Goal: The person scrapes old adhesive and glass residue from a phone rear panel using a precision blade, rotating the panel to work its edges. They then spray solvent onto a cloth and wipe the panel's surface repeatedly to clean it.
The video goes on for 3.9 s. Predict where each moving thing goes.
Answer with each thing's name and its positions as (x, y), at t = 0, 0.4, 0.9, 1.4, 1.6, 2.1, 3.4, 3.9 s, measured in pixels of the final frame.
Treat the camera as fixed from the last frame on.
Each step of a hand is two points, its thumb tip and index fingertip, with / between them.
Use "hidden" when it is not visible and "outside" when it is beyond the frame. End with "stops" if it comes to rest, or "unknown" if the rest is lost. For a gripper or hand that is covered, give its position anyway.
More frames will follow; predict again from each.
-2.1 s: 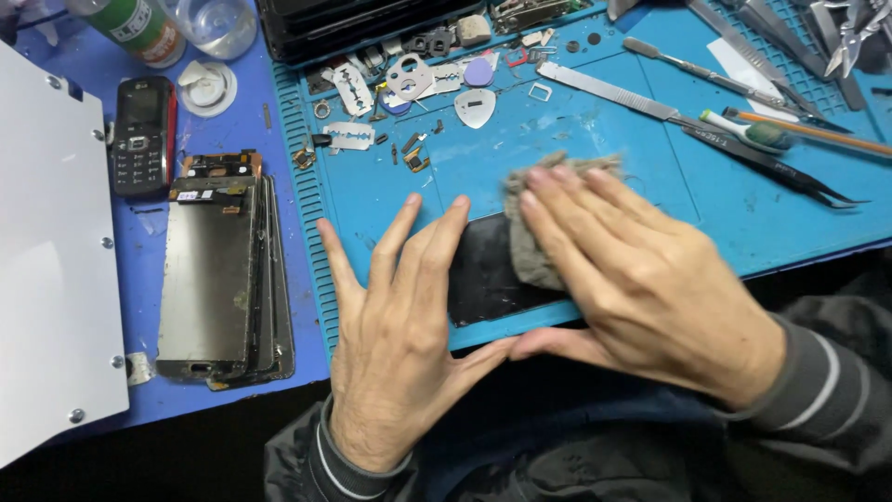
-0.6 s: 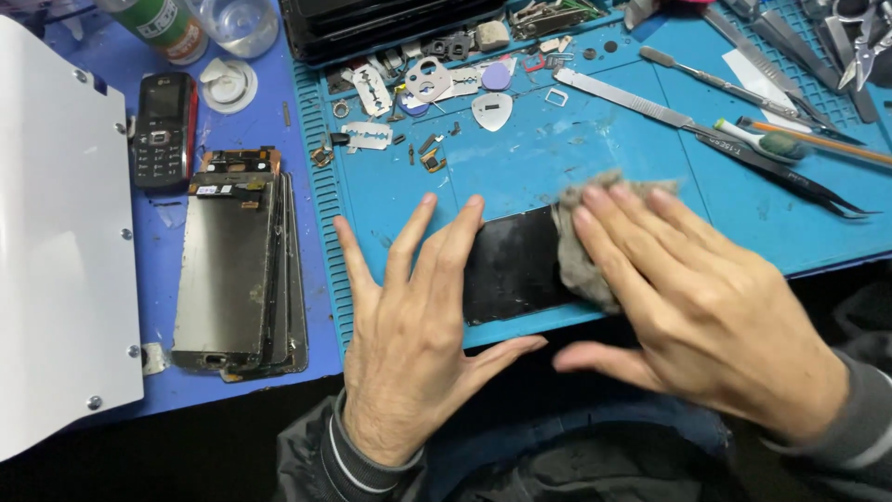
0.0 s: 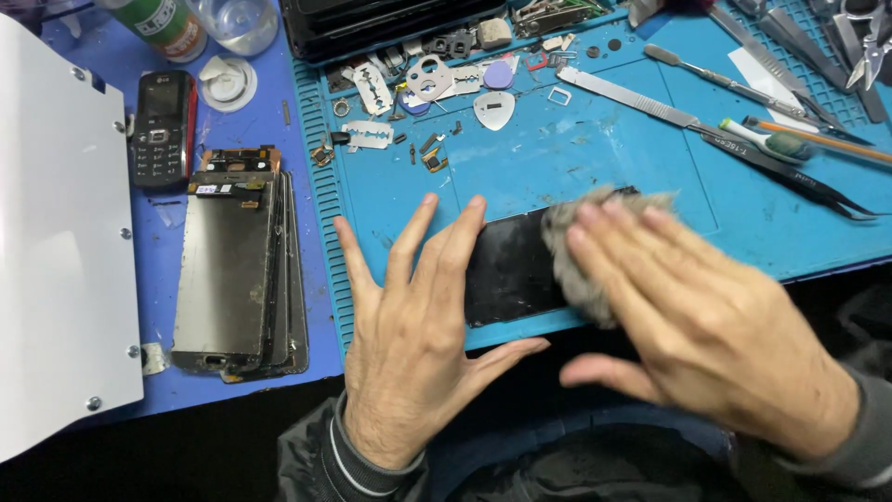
grey cleaning cloth: (602, 251) (591, 230) (613, 245) (595, 239) (587, 244) (585, 227) (596, 254) (596, 232)
right hand: (565, 381)/(582, 226) (526, 356)/(566, 197) (566, 361)/(590, 215) (548, 353)/(569, 215) (539, 365)/(553, 228) (535, 339)/(557, 198) (562, 407)/(556, 274) (544, 363)/(554, 232)

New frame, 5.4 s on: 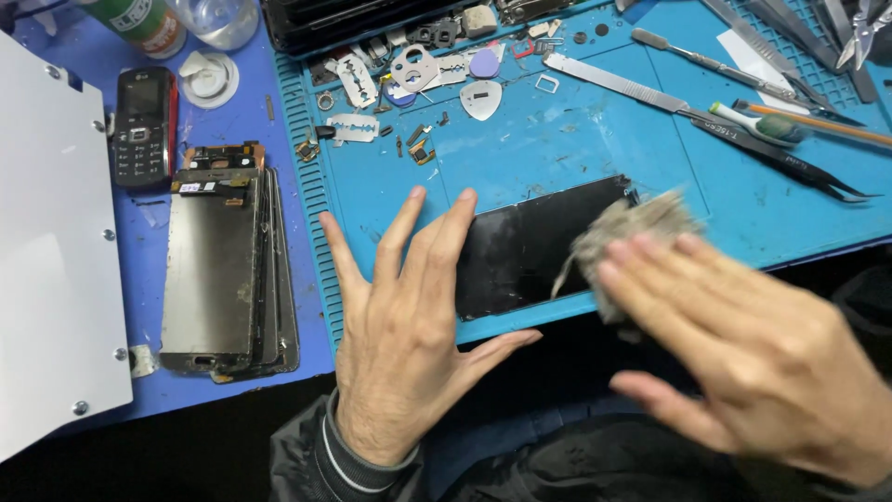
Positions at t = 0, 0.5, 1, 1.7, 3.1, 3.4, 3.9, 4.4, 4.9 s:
grey cleaning cloth: (636, 251) (595, 251) (568, 262) (598, 271) (570, 252) (563, 240) (530, 283) (531, 293) (590, 291)
left hand: (537, 341)/(465, 202) (540, 343)/(472, 202) (536, 346)/(469, 207) (541, 347)/(470, 204) (534, 345)/(432, 191) (532, 341)/(439, 195) (524, 331)/(429, 185) (508, 335)/(444, 189) (559, 395)/(461, 207)
right hand: (621, 378)/(608, 264) (554, 402)/(550, 274) (530, 388)/(527, 273) (571, 414)/(557, 296) (551, 356)/(535, 260) (546, 326)/(526, 238) (514, 393)/(494, 310) (552, 365)/(502, 323) (617, 290)/(582, 239)

